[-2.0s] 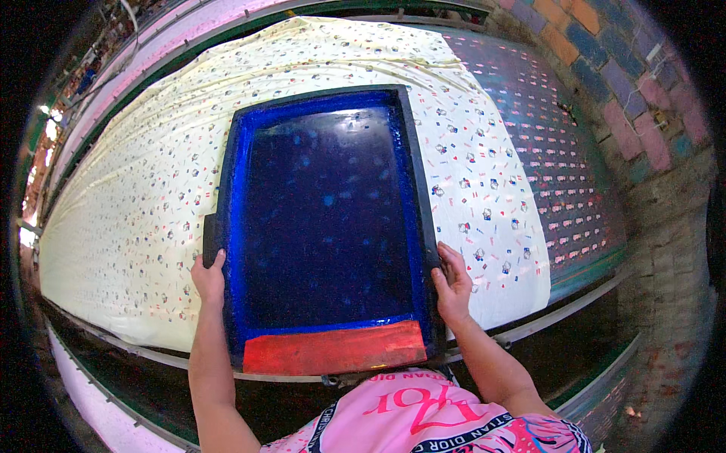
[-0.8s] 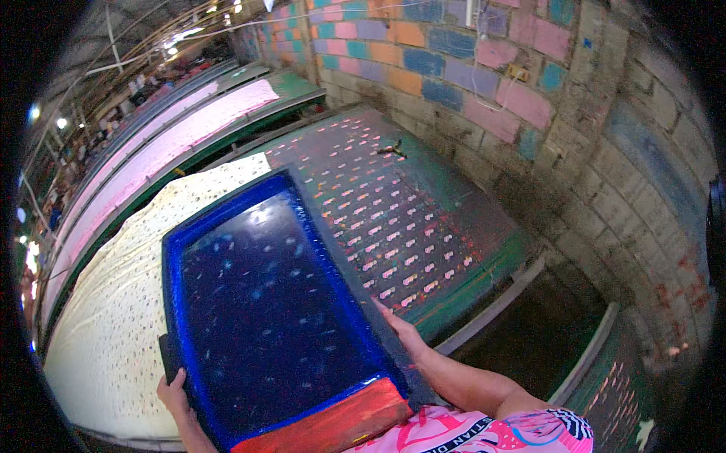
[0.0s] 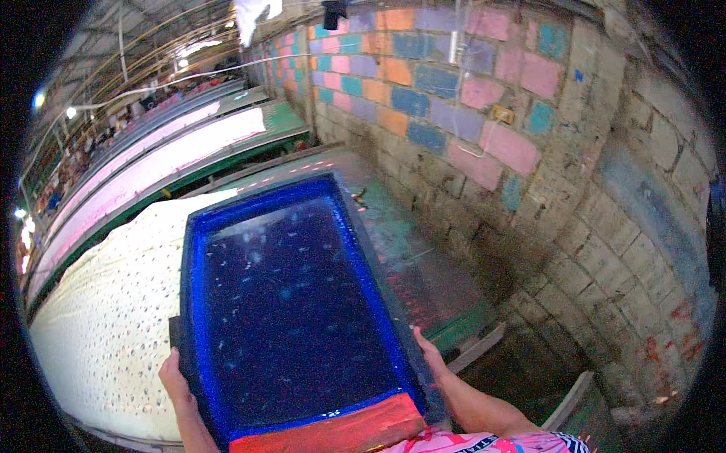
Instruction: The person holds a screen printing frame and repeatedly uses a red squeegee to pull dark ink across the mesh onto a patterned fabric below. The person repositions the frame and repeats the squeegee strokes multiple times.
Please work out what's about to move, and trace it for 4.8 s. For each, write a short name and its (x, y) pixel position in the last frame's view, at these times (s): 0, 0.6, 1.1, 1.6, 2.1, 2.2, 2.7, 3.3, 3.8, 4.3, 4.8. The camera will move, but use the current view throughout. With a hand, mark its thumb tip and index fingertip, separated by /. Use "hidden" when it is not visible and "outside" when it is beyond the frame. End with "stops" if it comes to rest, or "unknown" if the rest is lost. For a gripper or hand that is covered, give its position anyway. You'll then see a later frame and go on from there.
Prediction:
blue screen printing frame: (293, 311) (398, 269) (432, 255) (458, 226) (415, 194) (400, 184) (349, 148) (325, 123) (314, 105) (304, 99) (279, 93)
red squeegee: (331, 431) (457, 381) (493, 351) (524, 307) (486, 253) (471, 238) (411, 183) (372, 141) (346, 121) (326, 111) (309, 102)
left hand: (177, 346)/(188, 354) (249, 338)/(260, 333) (323, 322)/(328, 324) (399, 283)/(402, 291) (360, 250)/(359, 252) (343, 237)/(343, 241) (296, 185)/(297, 188) (286, 144)/(288, 147) (279, 117)/(281, 119) (270, 108)/(271, 111) (259, 103)/(259, 105)
right hand: (419, 323)/(395, 331) (489, 275)/(468, 289) (515, 254)/(500, 269) (515, 229)/(502, 241) (474, 189)/(464, 202) (461, 178)/(451, 189) (409, 145)/(400, 156) (373, 122)/(367, 129) (360, 109)/(354, 114) (342, 101)/(337, 105) (306, 91)/(302, 98)

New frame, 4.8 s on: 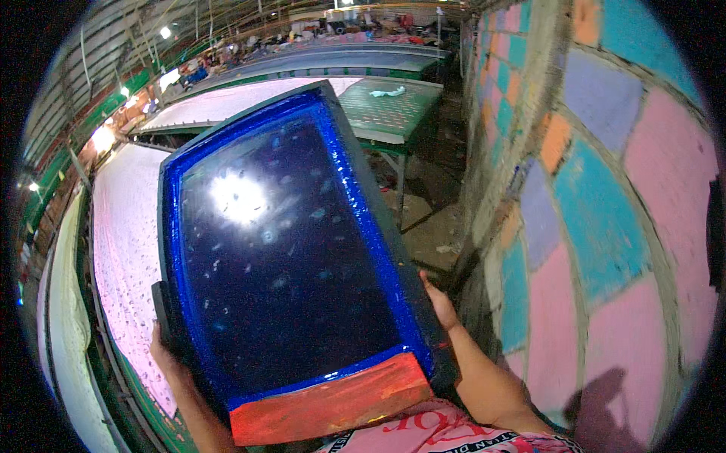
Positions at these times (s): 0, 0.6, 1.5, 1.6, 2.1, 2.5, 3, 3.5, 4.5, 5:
blue screen printing frame: (284, 249) (304, 186) (299, 193) (285, 217) (258, 241) (222, 237) (205, 224) (202, 221) (211, 236) (211, 230)
red squeegee: (334, 404) (372, 269) (410, 205) (402, 213) (355, 202) (294, 199) (255, 186) (250, 182) (246, 180) (241, 186)
left hand: (154, 323)/(167, 317) (211, 266)/(218, 265) (309, 311)/(305, 323) (336, 347)/(333, 359) (354, 339)/(358, 352) (299, 303)/(313, 325) (254, 254)/(257, 262) (248, 243)/(251, 250) (246, 246)/(247, 259) (243, 244)/(243, 260)
right hand: (421, 272)/(397, 280) (408, 167)/(392, 176) (342, 148)/(339, 159) (320, 165)/(319, 175) (264, 177)/(259, 192) (218, 183)/(213, 199) (200, 187)/(198, 198) (201, 186)/(197, 197) (248, 171)/(244, 177) (240, 180)/(240, 189)

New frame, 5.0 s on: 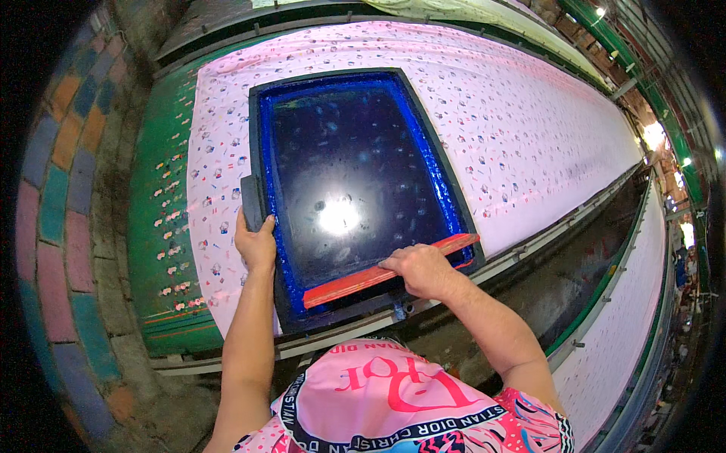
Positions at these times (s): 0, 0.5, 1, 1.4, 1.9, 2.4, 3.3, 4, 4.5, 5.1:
blue screen printing frame: (352, 185) (348, 187) (347, 180) (345, 176) (339, 172) (344, 177) (356, 183) (338, 185) (361, 176) (368, 165)
red squeegee: (391, 271) (395, 287) (359, 196) (333, 111) (335, 82) (341, 103) (389, 271) (376, 291) (401, 279) (411, 276)
left hand: (271, 219)/(248, 206) (273, 217)/(248, 206) (252, 220)/(241, 217) (240, 233)/(239, 228) (238, 237)/(238, 231) (237, 233)/(236, 228) (267, 203)/(252, 207) (248, 218)/(235, 222) (251, 224)/(239, 225) (241, 226)/(236, 226)
right hand: (405, 275)/(387, 266) (405, 290)/(390, 278) (369, 199)/(353, 190) (340, 118)/(330, 112) (344, 86)/(330, 82) (347, 110)/(339, 108) (399, 277)/(384, 265) (440, 249)/(437, 228) (462, 207)/(459, 188) (493, 186)/(466, 174)

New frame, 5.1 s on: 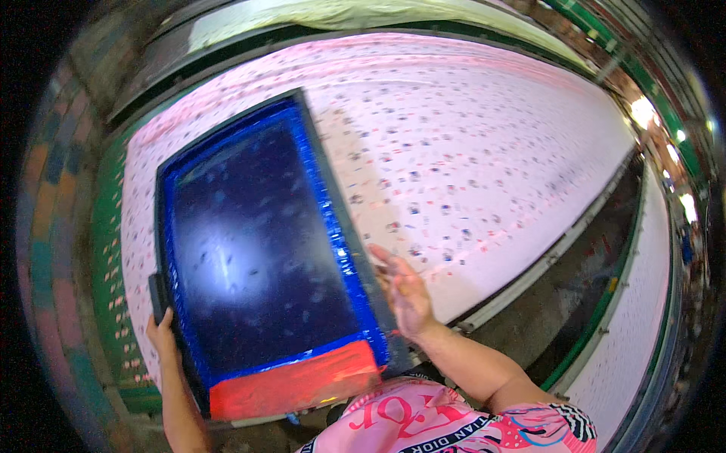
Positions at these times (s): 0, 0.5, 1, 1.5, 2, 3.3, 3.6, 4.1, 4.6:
blue screen printing frame: (259, 247) (372, 194) (488, 166) (506, 161) (480, 174) (494, 170) (489, 167) (486, 163) (481, 162)
red squeegee: (297, 384) (427, 319) (537, 251) (551, 240) (542, 246) (532, 225) (501, 171) (454, 102) (452, 91)
left hand: (169, 307)/(168, 306) (231, 254)/(225, 252) (400, 208)/(388, 206) (441, 203)/(427, 200) (438, 206)/(424, 205) (447, 201)/(422, 193) (441, 200)/(421, 199) (432, 210)/(422, 205) (432, 215)/(422, 212)
right hand: (400, 274)/(376, 247) (487, 207)/(469, 185) (554, 179)/(540, 172) (567, 179)/(552, 173) (555, 239)/(549, 221) (536, 228)/(526, 221) (503, 174)/(495, 169) (455, 104)/(445, 101) (458, 94)/(445, 92)

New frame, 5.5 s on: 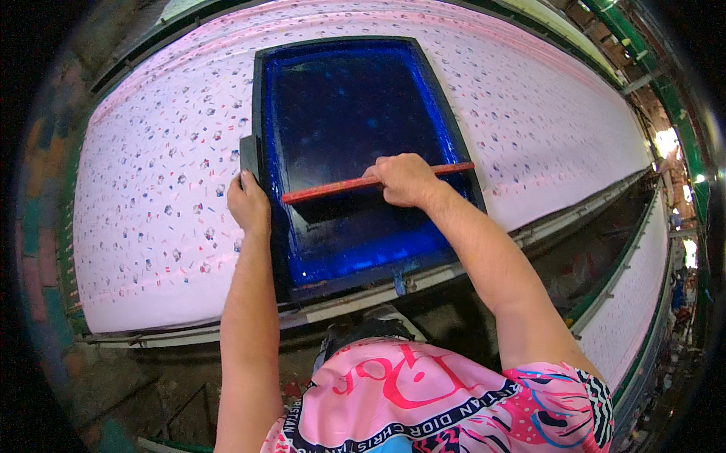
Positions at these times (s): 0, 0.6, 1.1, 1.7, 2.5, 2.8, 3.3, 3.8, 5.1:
blue screen printing frame: (354, 145) (363, 145) (369, 144) (365, 145) (423, 119) (493, 116) (543, 125) (553, 127) (542, 135)
red squeegee: (380, 180) (399, 256) (386, 260) (397, 263) (448, 237) (511, 208) (563, 202) (574, 199) (572, 198)
left hand: (246, 171)/(244, 173) (266, 168)/(246, 177) (244, 181)/(230, 193) (250, 186)/(241, 194) (287, 156)/(279, 160) (386, 125)/(376, 126) (488, 135)/(480, 135) (507, 137)/(499, 138) (508, 141)/(493, 129)
right hand: (389, 184)/(370, 180) (386, 278)/(383, 248) (453, 212)/(454, 184) (471, 176)/(470, 165) (513, 143)/(503, 129) (552, 137)/(541, 126) (581, 148)/(574, 144) (590, 152)/(583, 146) (575, 200)/(567, 194)

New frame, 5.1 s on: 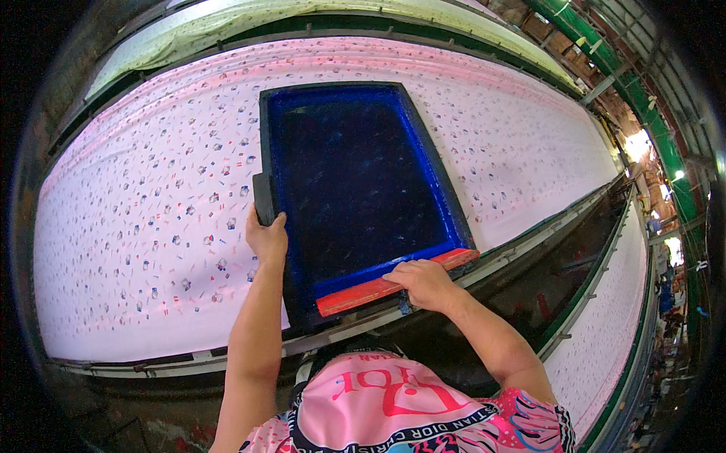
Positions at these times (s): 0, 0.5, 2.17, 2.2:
red squeegee: (397, 283) (376, 222) (354, 143) (356, 147)
left hand: (282, 214)/(261, 202) (280, 215)/(259, 207) (249, 229)/(245, 223) (250, 226)/(246, 219)
right hand: (405, 285)/(389, 276) (384, 225)/(367, 217) (360, 145)/(348, 145) (363, 150)/(350, 149)

